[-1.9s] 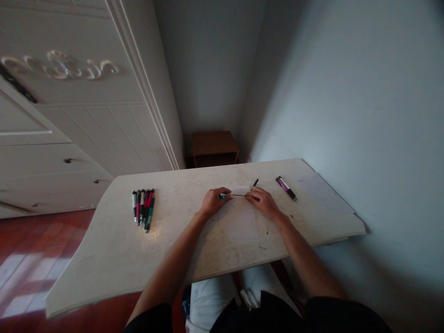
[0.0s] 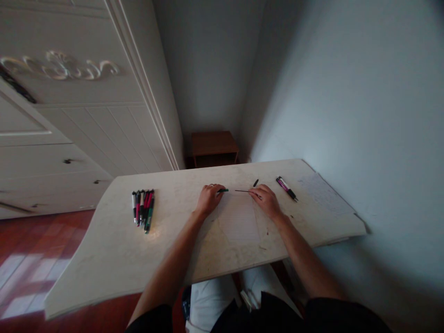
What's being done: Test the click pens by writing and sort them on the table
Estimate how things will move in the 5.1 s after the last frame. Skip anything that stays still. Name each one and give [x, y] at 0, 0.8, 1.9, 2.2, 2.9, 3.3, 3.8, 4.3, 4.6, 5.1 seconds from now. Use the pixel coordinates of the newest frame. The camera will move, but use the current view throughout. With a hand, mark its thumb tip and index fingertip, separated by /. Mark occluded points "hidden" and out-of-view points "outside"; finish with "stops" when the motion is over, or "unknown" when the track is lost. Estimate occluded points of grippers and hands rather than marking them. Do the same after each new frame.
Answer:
green click pen (barrel): [222, 191] [227, 195] stops
right hand: [250, 193]/[247, 193] [246, 195]/[244, 197] [244, 196]/[242, 198] [245, 195]/[242, 196] [244, 195]/[243, 197] [245, 194]/[243, 196] [244, 194]/[243, 196] [243, 195]/[242, 198] [243, 195]/[242, 197] [239, 196]/[239, 199]

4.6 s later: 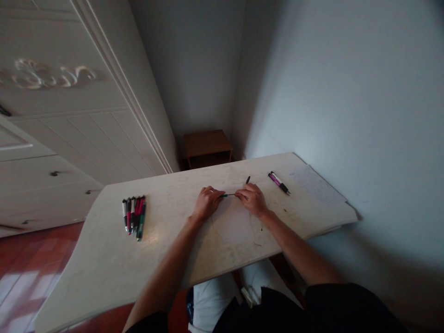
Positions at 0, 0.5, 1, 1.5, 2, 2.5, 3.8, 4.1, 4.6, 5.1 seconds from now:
black pen grip tip section: [248, 179] [248, 179] [248, 179] [248, 179] [249, 182] [239, 185] [235, 190] [231, 193] [232, 194] [236, 188]
left hand: [222, 198]/[225, 193] [221, 195]/[225, 194] [222, 195]/[226, 194] [220, 192]/[223, 190] [220, 192]/[222, 190] [218, 191]/[220, 190] [221, 193]/[224, 191] [223, 196]/[226, 194] [225, 198]/[226, 193] [218, 189]/[216, 185]
right hand: [236, 193]/[235, 195] [232, 195]/[232, 197] [233, 193]/[232, 195] [253, 180]/[249, 174] [252, 182]/[250, 179] [245, 187]/[244, 184] [241, 191]/[239, 189] [236, 194]/[235, 192] [238, 193]/[237, 196] [243, 188]/[241, 189]

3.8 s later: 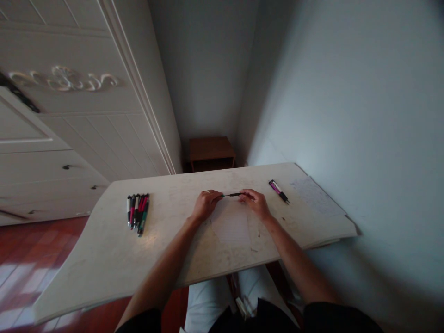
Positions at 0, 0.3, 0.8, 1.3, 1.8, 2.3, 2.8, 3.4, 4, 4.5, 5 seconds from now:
left hand: [222, 197]/[225, 195] [224, 200]/[226, 198] [225, 202]/[226, 197] [218, 192]/[217, 189] [221, 195]/[217, 185] [221, 195]/[217, 185] [221, 196]/[219, 191] stops

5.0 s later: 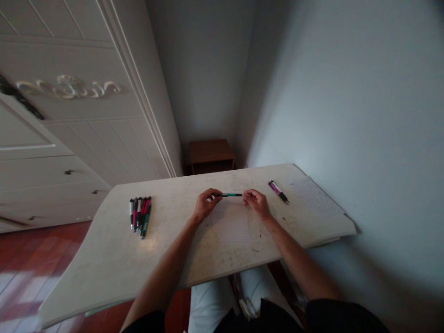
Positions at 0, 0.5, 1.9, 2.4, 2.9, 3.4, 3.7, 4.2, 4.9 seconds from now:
green click pen (barrel): [227, 195] [227, 194] [227, 195] [227, 195] [224, 197] [222, 187] stops
black pen grip tip section: [239, 194] [240, 193] [238, 197] [238, 198] [235, 202] [233, 188] stops
left hand: [222, 197]/[221, 194] [221, 196]/[221, 194] [220, 195]/[220, 192] [218, 191]/[219, 195] [215, 189]/[216, 196] [210, 186]/[212, 186] [212, 187]/[211, 184] stops

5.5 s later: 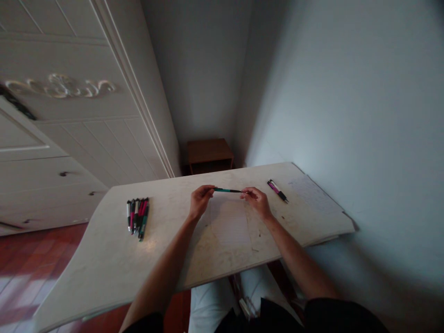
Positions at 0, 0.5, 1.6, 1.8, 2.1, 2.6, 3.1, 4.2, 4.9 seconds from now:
left hand: [215, 190]/[214, 187] [216, 191]/[215, 188] [217, 190]/[218, 189] [219, 193]/[218, 189] [215, 189]/[216, 188] [215, 189]/[216, 188] [215, 189]/[216, 187] [219, 192]/[217, 187] [220, 192]/[222, 195]

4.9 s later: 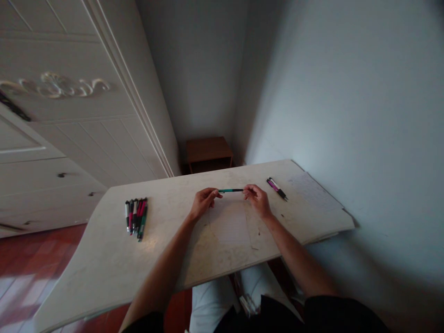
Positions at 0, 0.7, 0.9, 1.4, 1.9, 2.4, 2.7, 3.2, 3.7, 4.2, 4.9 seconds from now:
green click pen (barrel): [227, 191] [228, 193] [228, 193] [227, 193] [224, 194] [199, 197] [200, 200] [201, 199] stops
black pen grip tip section: [238, 190] [239, 193] [239, 193] [238, 193] [233, 198] [206, 209] [208, 213] [210, 211] [212, 213] stops
left hand: [218, 191]/[220, 193] [220, 196]/[221, 194] [218, 195]/[220, 193] [218, 196]/[220, 192] [214, 188]/[215, 187] [192, 182]/[196, 184] [193, 184]/[196, 184] [194, 185]/[198, 186] [196, 185]/[203, 183] [196, 186]/[204, 181] [198, 188]/[207, 181]
right hand: [245, 191]/[245, 191] [245, 191]/[245, 197] [244, 191]/[245, 199] [244, 190]/[245, 199] [238, 196]/[239, 204] stops

